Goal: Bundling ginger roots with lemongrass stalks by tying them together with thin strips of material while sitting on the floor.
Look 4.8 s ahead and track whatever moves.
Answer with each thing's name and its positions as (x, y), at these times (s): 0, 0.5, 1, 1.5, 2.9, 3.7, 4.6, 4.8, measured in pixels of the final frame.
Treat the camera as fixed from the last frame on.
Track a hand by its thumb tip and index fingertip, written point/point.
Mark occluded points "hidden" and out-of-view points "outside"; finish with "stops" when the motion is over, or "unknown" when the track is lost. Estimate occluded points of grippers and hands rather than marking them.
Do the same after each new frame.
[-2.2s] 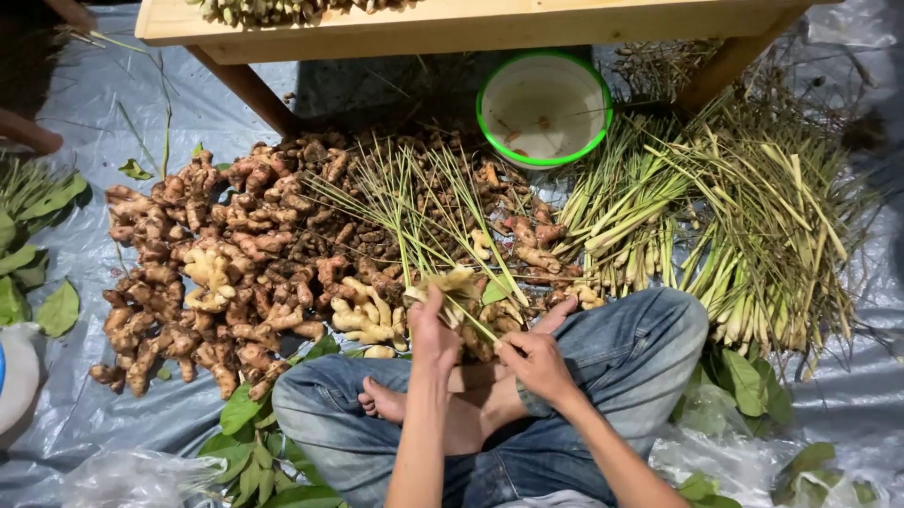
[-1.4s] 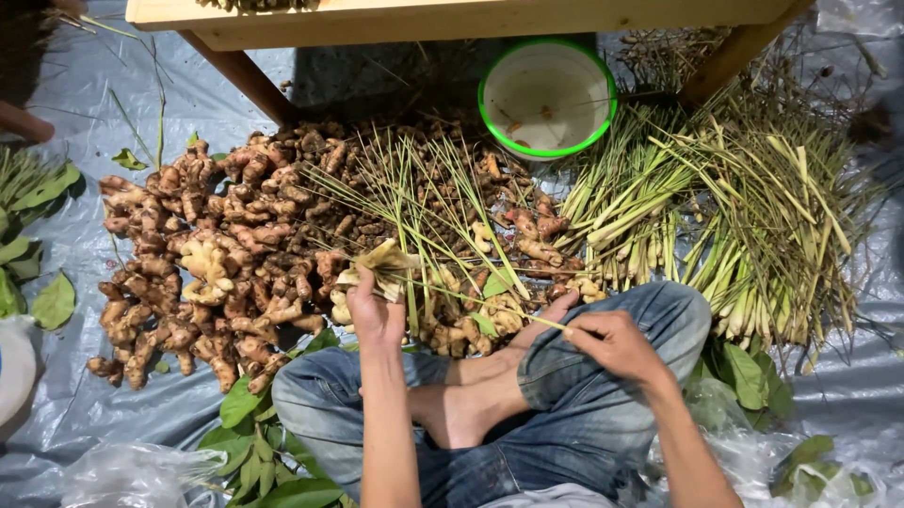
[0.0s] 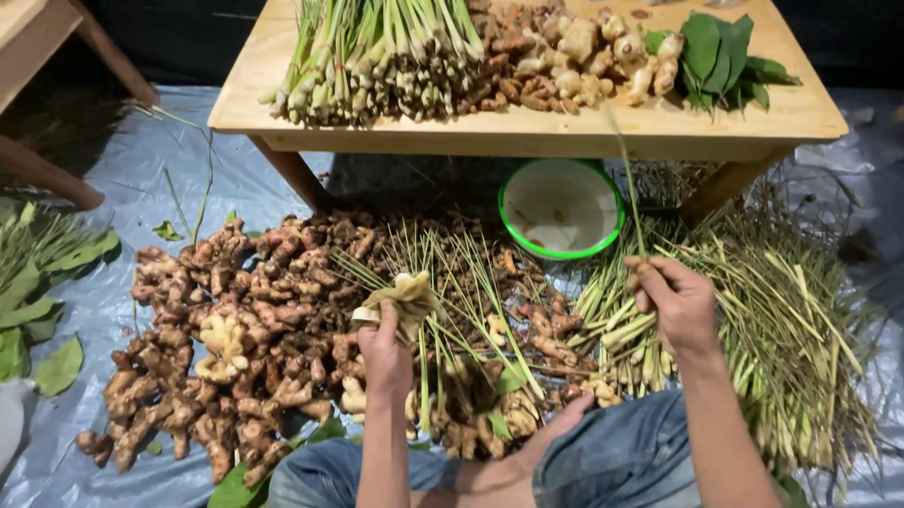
stained beige wiping cloth: (401, 301) (431, 183) (420, 150) (413, 313) (478, 399) (489, 388) (493, 397) (497, 401)
thin lemongrass stalk: (629, 190) (515, 21) (455, 9) hidden hidden hidden hidden hidden
green leafy lemongrass stalk: (501, 319) (501, 319) (501, 319) (501, 319) (503, 314) (435, 332) (466, 327) (467, 330)
left hand: (388, 298)/(399, 289) (420, 183)/(434, 172) (422, 138)/(443, 148) (410, 314)/(421, 305) (438, 377)/(464, 380) (488, 392)/(496, 394) (495, 395)/(506, 400) (506, 393)/(509, 409)
right hand: (639, 265)/(630, 260) (515, 55)/(510, 62) (478, 58)/(490, 91) (532, 322)/(555, 329) (532, 391)/(535, 379) (507, 418)/(513, 402) (518, 406)/(518, 422) (519, 407)/(519, 425)

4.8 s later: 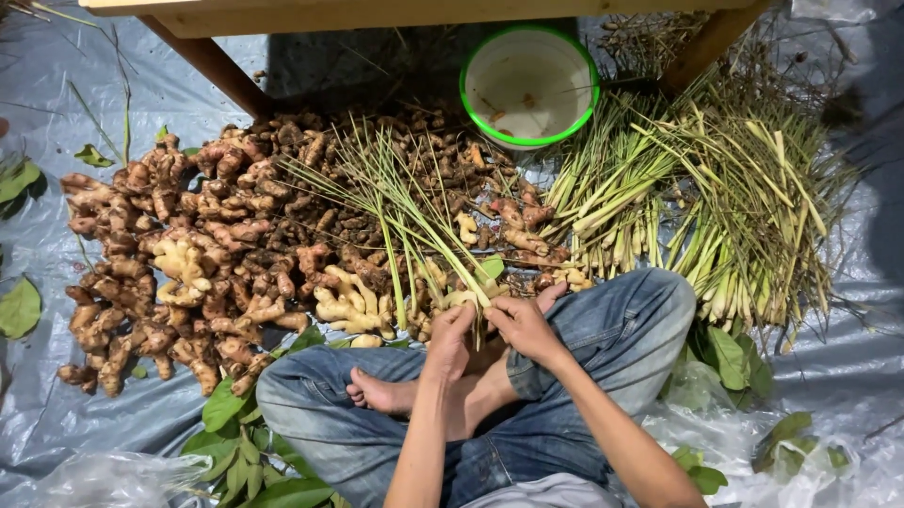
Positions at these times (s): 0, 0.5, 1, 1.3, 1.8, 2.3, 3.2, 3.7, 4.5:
stained beige wiping cloth: (466, 306) (483, 305) (489, 309) (482, 312) (469, 298) (479, 298) (467, 286) (480, 294) (484, 293)
green leafy lemongrass stalk: (431, 237) (445, 226) (448, 221) (431, 237) (424, 243) (425, 224) (413, 233) (437, 214) (429, 231)
left hand: (475, 298)/(478, 313) (500, 302)/(499, 308) (493, 302)/(496, 316) (484, 296)/(491, 297) (459, 283)/(468, 287) (475, 300)/(479, 308) (463, 294)/(470, 309) (488, 293)/(496, 309) (472, 280)/(481, 286)
right hand: (489, 311)/(489, 327) (497, 317)/(508, 341) (495, 312)/(499, 319) (488, 314)/(496, 326) (482, 326)/(493, 340) (483, 316)/(489, 328) (487, 315)/(491, 326) (499, 312)/(503, 330) (487, 317)/(489, 331)

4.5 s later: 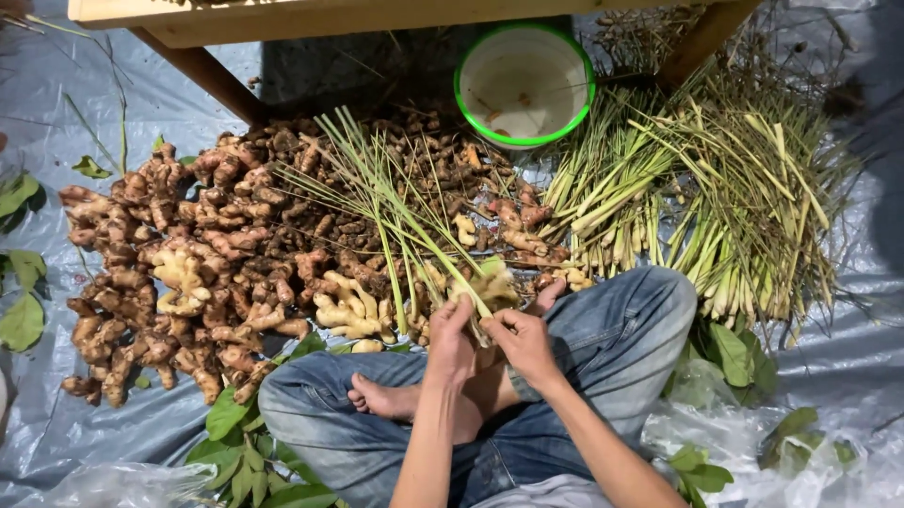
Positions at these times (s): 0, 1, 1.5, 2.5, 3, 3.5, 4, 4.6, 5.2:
green leafy lemongrass stalk: (421, 236) (414, 243) (407, 247) (422, 231) (423, 235) (421, 230) (413, 243) (401, 245) (419, 226)
left hand: (468, 283)/(477, 289) (465, 301)/(474, 294) (451, 292)/(464, 286) (464, 298)/(479, 304) (464, 302)/(468, 308) (458, 299)/(472, 304) (461, 309)/(466, 315) (435, 289)/(448, 285) (466, 297)/(475, 307)
right hand: (484, 321)/(485, 335) (483, 329)/(493, 354) (487, 340)/(494, 356) (481, 319)/(491, 343) (478, 321)/(489, 342) (478, 321)/(491, 342) (472, 323)/(485, 344) (477, 340)/(492, 360) (478, 317)/(494, 341)

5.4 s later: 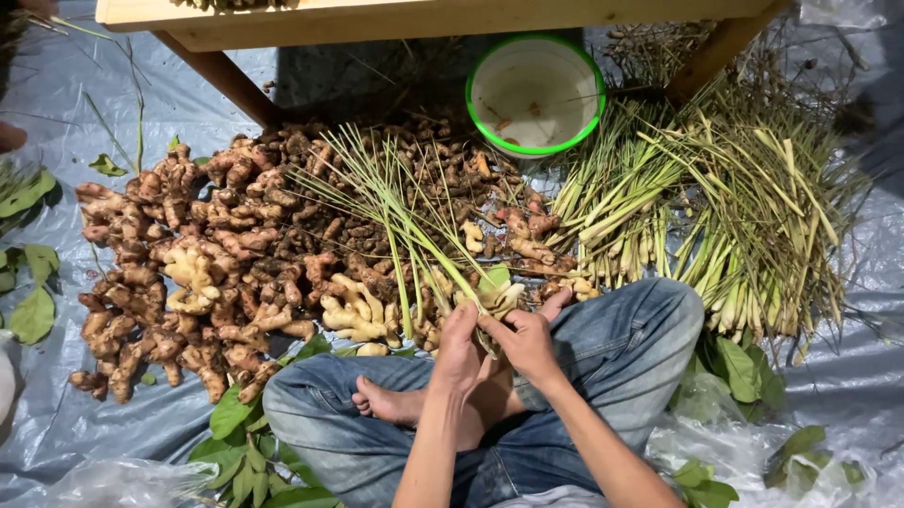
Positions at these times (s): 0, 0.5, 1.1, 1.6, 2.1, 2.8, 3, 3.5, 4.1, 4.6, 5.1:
stained beige wiping cloth: (494, 302) (473, 296) (432, 280) (391, 272) (366, 275) (412, 283) (457, 286) (468, 276) (438, 203) (351, 116) (362, 205)
green leafy lemongrass stalk: (421, 240) (407, 250) (406, 272) (433, 301) (472, 317) (483, 217) (422, 213) (402, 216) (403, 86) outside outside
left hand: (465, 297)/(475, 310) (436, 282)/(453, 285) (401, 266)/(418, 266) (355, 259)/(369, 256) (331, 266)/(341, 262) (375, 265)/(404, 246) (432, 279)/(454, 267) (446, 285)/(466, 278) (438, 223)/(459, 221) (317, 132)/(335, 109) (327, 200)/(353, 171)
right hand: (481, 320)/(498, 346) (485, 347)/(495, 363) (497, 359)/(500, 371) (529, 367)/(527, 371) (569, 361)/(562, 357) (585, 309)/(577, 309) (517, 303)/(511, 306) (484, 301)/(485, 324) (464, 200)/(469, 230) outside outside

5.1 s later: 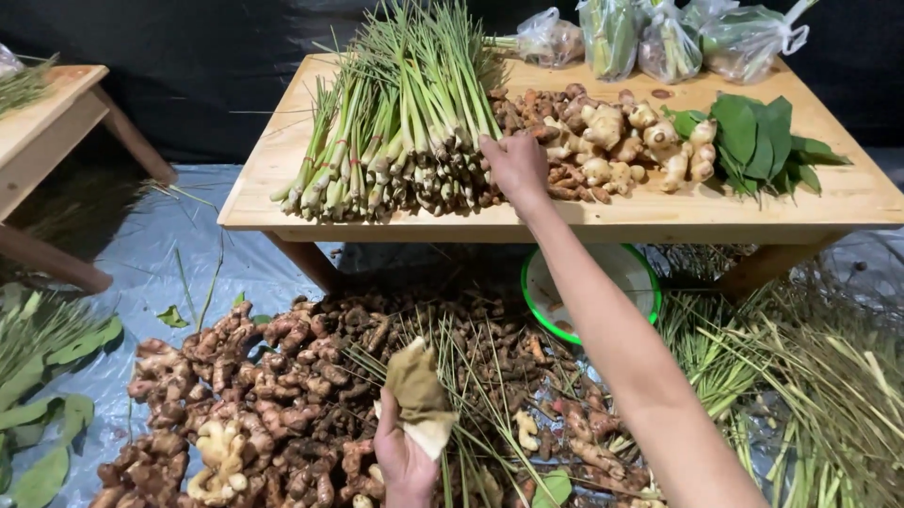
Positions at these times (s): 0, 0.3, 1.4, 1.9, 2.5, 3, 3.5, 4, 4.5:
stained beige wiping cloth: (420, 392) (435, 433) outside outside (511, 498) (509, 490) outside (519, 490) (522, 498)
pale yellowish lemongrass stalk: hidden hidden (488, 408) (520, 406) (455, 439) (457, 434) (461, 426) (459, 440) (455, 422)
left hand: (385, 387)/(413, 355) (397, 436)/(427, 408) outside/(428, 504) (451, 507)/(460, 485) (504, 482)/(499, 471) (499, 479)/(492, 473) (516, 499)/(538, 500) (484, 475)/(506, 461) (492, 485)/(508, 491)
right hand: (485, 140)/(496, 179) (488, 136)/(492, 179) (562, 489)/(572, 487) outside outside outside outside outside outside

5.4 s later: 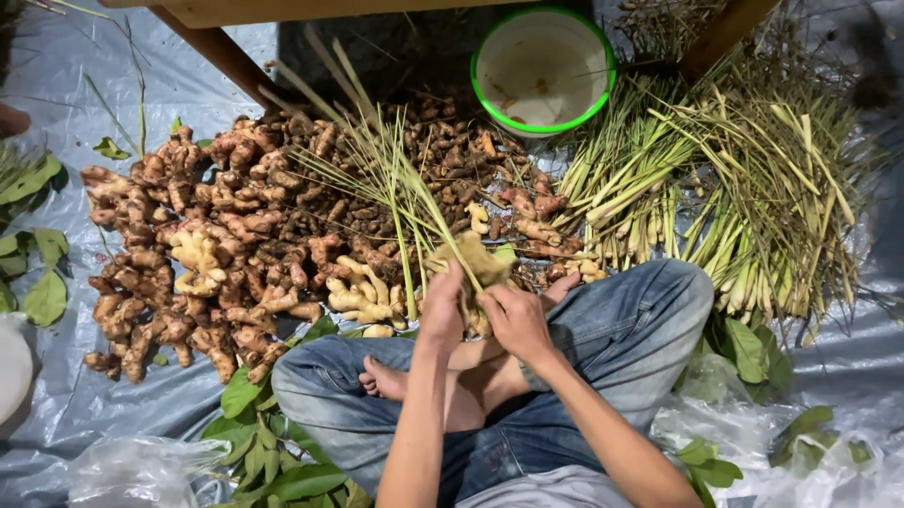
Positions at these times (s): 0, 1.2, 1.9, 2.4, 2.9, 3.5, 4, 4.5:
stained beige wiping cloth: (469, 268) (432, 268) (361, 258) (344, 296) (352, 193) (406, 242) (380, 246) (386, 273)
pale yellowish lemongrass stalk: (427, 200) (414, 269) (468, 296) (615, 173) outside outside hidden hidden
left hand: (461, 244)/(470, 264) (391, 235)/(417, 243) (318, 239)/(339, 245) (298, 283)/(312, 266) (319, 201)/(342, 169) (383, 248)/(402, 232) (347, 256)/(363, 237) (353, 274)/(365, 258)
right hand: (483, 295)/(482, 303) (508, 340)/(509, 353) (588, 335)/(591, 346) (752, 281)/(743, 267) (593, 27)/(580, 18) outside (435, 84)/(451, 119) (470, 276)/(480, 273)

